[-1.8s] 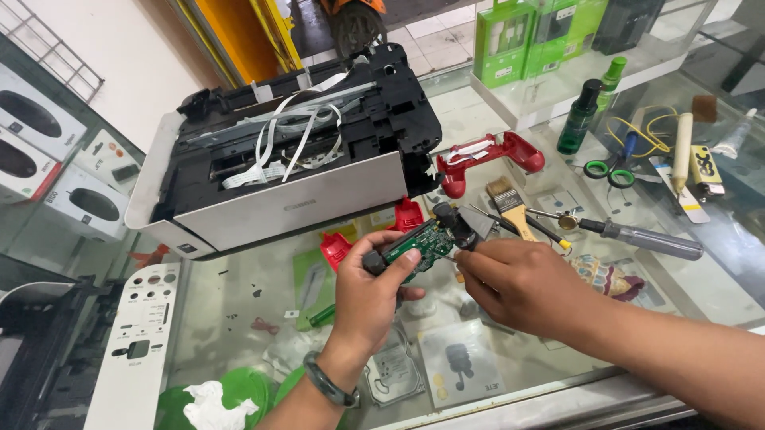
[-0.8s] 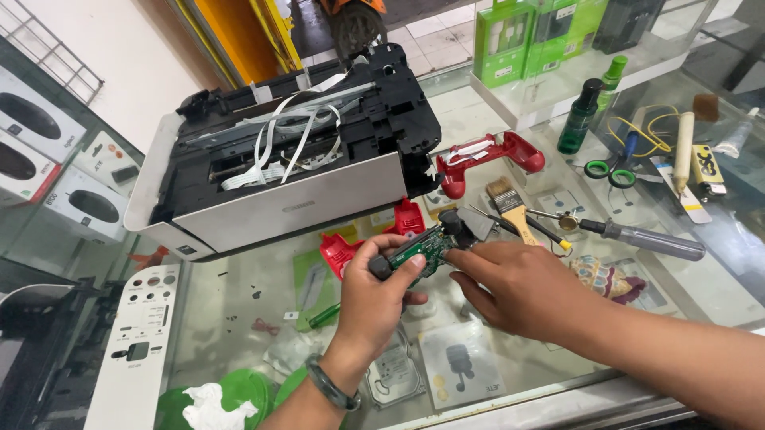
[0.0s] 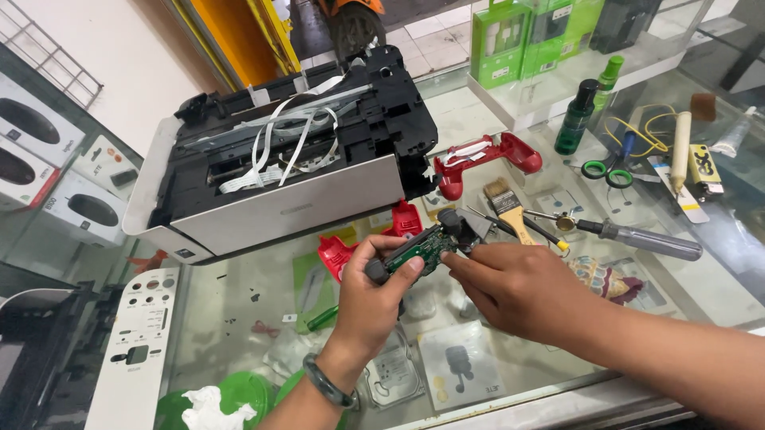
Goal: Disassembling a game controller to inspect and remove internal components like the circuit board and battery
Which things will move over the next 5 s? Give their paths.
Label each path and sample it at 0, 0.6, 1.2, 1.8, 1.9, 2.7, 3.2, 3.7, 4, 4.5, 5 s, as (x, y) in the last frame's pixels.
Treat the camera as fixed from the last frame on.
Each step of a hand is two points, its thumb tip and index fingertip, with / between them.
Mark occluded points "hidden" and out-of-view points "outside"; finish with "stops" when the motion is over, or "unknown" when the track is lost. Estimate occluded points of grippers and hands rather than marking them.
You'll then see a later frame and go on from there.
curved metal tweezers: hidden (452, 266) (458, 264) (447, 270) (444, 271) (464, 238) stops
right hand: (463, 271)/(449, 263) (460, 272)/(447, 261) (458, 273)/(464, 266) (473, 261)/(461, 261) (454, 274)/(453, 266) (469, 240)/(468, 237) (472, 243)/(468, 240) (469, 246)/(468, 241) stops

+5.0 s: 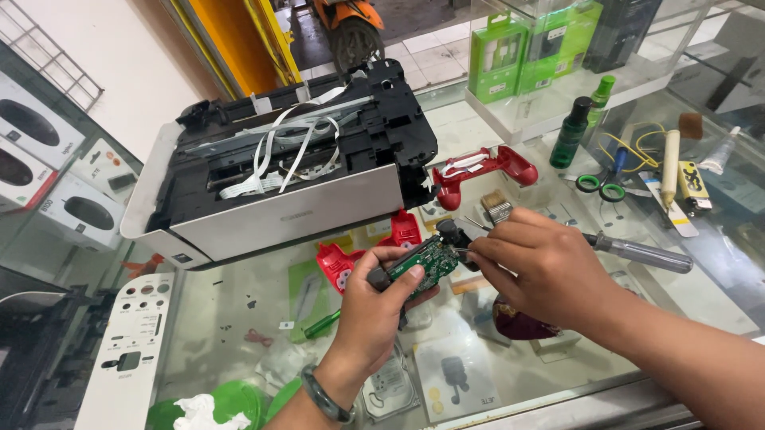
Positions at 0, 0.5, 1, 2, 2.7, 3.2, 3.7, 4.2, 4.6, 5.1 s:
curved metal tweezers: (466, 251) (464, 252) (465, 251) (465, 251) (469, 258) (447, 288) (446, 290) (436, 309) (439, 300) (440, 299)
left hand: (418, 267)/(409, 260) (420, 269)/(412, 260) (420, 269)/(411, 260) (420, 269)/(411, 260) (406, 256)/(397, 244) (418, 258)/(408, 246) (419, 262)/(409, 247) stops
right hand: (470, 253)/(474, 252) (468, 254)/(470, 252) (467, 257)/(469, 250) (467, 257)/(466, 250) (467, 272)/(464, 259) (457, 300)/(448, 285) (455, 301)/(451, 290) (456, 324)/(444, 304) (456, 311)/(445, 295) (456, 309)/(441, 293)

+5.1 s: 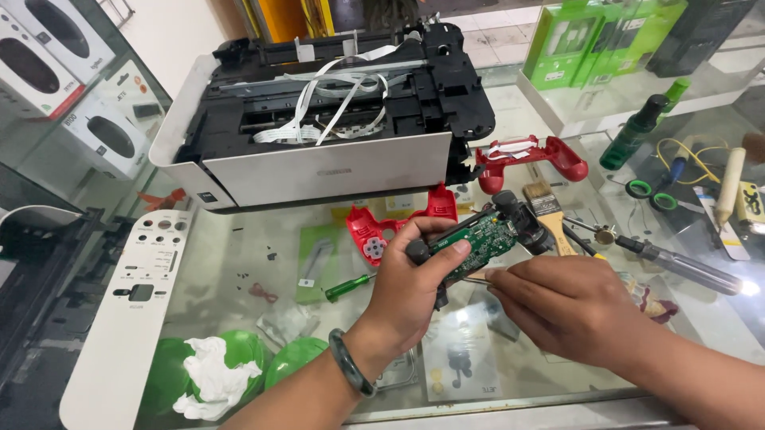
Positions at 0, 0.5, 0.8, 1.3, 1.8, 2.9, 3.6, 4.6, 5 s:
game controller inner assembly with green circuit board: (475, 240) (475, 243) (477, 242) (479, 243) (477, 243) (478, 247) (465, 239) (500, 288) (494, 290)
curved metal tweezers: (484, 282) (478, 290) (476, 292) (476, 290) (477, 291) (474, 291) (556, 231) (541, 229) (535, 228)
left hand: (462, 244)/(454, 228) (464, 246)/(456, 229) (466, 247)/(457, 231) (466, 247)/(458, 232) (466, 245)/(458, 232) (466, 247)/(458, 235) (455, 241)/(446, 229) (494, 295)/(488, 263) (497, 285)/(494, 269)
right hand: (501, 295)/(487, 277) (494, 307)/(488, 287) (491, 306)/(487, 291) (491, 305)/(485, 285) (492, 305)/(485, 287) (490, 306)/(481, 290) (566, 245)/(557, 229) (519, 227)/(535, 252) (537, 201)/(503, 236)

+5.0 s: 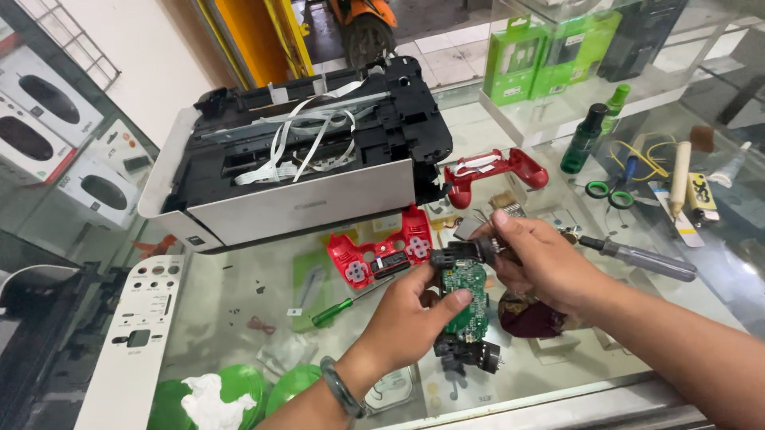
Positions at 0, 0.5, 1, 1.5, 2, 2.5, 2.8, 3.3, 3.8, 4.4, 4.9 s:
game controller inner assembly with green circuit board: (465, 299) (452, 286) (442, 272) (443, 273) (440, 275) (435, 271) (435, 272) (418, 254) (400, 247) stops
curved metal tweezers: (497, 236) (507, 243) (523, 265) (528, 275) (531, 292) (527, 283) (531, 285) (526, 276) (512, 274) (510, 286) (511, 280)
left hand: (466, 294)/(464, 279) (454, 283)/(453, 261) (445, 271)/(438, 259) (436, 275)/(433, 264) (431, 277)/(426, 269) (428, 268)/(422, 261) (425, 266)/(423, 261) (427, 265)/(415, 248) (391, 243)/(381, 223) (386, 241)/(375, 227) (388, 242)/(375, 226)
right hand: (495, 212)/(470, 247) (479, 254)/(472, 242) (488, 273)/(484, 256) (494, 272)/(490, 265) (505, 287)/(492, 281) (507, 275)/(481, 266) (502, 282)/(487, 279) (499, 272)/(477, 251) (502, 276)/(472, 264) (485, 279)/(465, 276) (503, 281)/(470, 270)

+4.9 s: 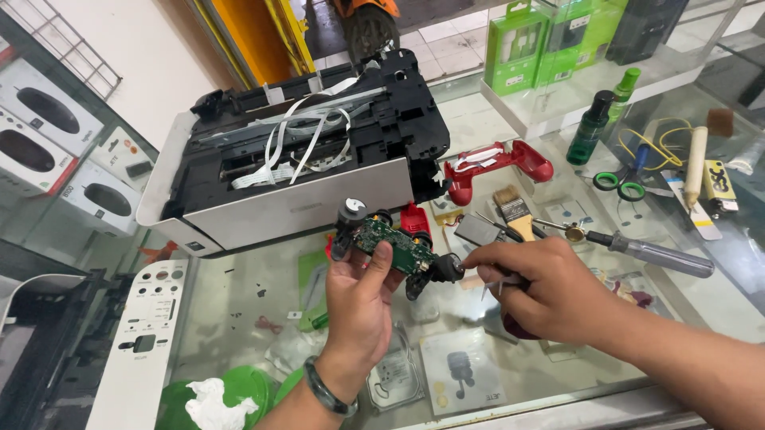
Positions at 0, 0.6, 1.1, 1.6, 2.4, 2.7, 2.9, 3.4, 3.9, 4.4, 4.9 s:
game controller inner assembly with green circuit board: (394, 246) (395, 246) (394, 246) (404, 253) (414, 249) (411, 245) (419, 243) (442, 236) (423, 252) (419, 253) (411, 253)
curved metal tweezers: (512, 281) (512, 281) (515, 282) (518, 288) (512, 231) (515, 229) (532, 225) (537, 206) (520, 233) (521, 241) (534, 261)
left hand: (384, 244)/(371, 227) (385, 245)/(372, 224) (383, 243)/(375, 228) (393, 252)/(388, 243) (407, 246)/(385, 227) (414, 253)/(382, 227) (410, 265)/(375, 221) (396, 251)/(384, 235) (424, 260)/(390, 231) (419, 258)/(385, 236) (413, 265)/(360, 252)
right hand: (504, 282)/(469, 271) (513, 283)/(470, 269) (487, 269)/(459, 247) (466, 302)/(468, 261) (482, 240)/(469, 233) (486, 241)/(474, 226) (500, 232)/(481, 208) (510, 205)/(491, 210) (492, 235)/(473, 216) (489, 243)/(468, 218) (495, 262)/(474, 230)

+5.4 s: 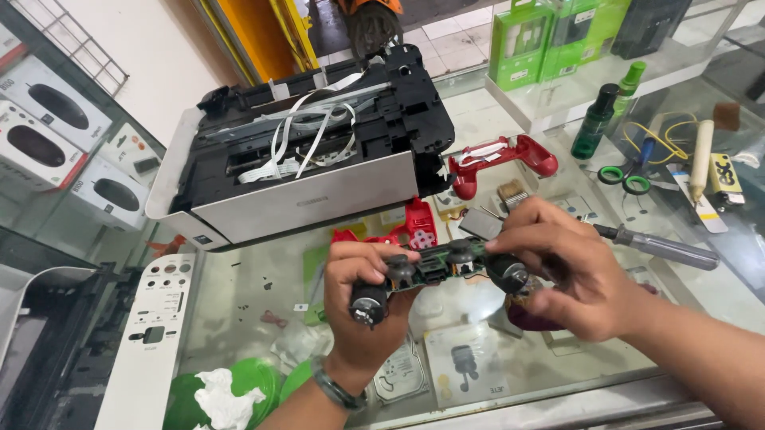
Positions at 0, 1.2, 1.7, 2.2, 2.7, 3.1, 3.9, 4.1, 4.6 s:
game controller inner assembly with green circuit board: (436, 265) (456, 292) (457, 292) (456, 290) (456, 290) (453, 286) (452, 286) (455, 291) (463, 295)
curved metal tweezers: (545, 276) (569, 333) (570, 334) (567, 333) (568, 331) (558, 330) (557, 331) (562, 337) (574, 352)
left hand: (424, 278)/(377, 278) (437, 302)/(408, 291) (438, 300)/(420, 279) (439, 293)/(416, 283) (437, 298)/(410, 287) (436, 295)/(432, 279) (435, 296)/(421, 285) (434, 303)/(403, 296) (434, 307)/(410, 290)
right hand: (532, 297)/(491, 251) (496, 299)/(487, 264) (494, 298)/(485, 259) (495, 298)/(486, 260) (497, 298)/(495, 261) (497, 292)/(475, 265) (496, 294)/(481, 263) (494, 300)/(496, 262) (502, 306)/(508, 269)

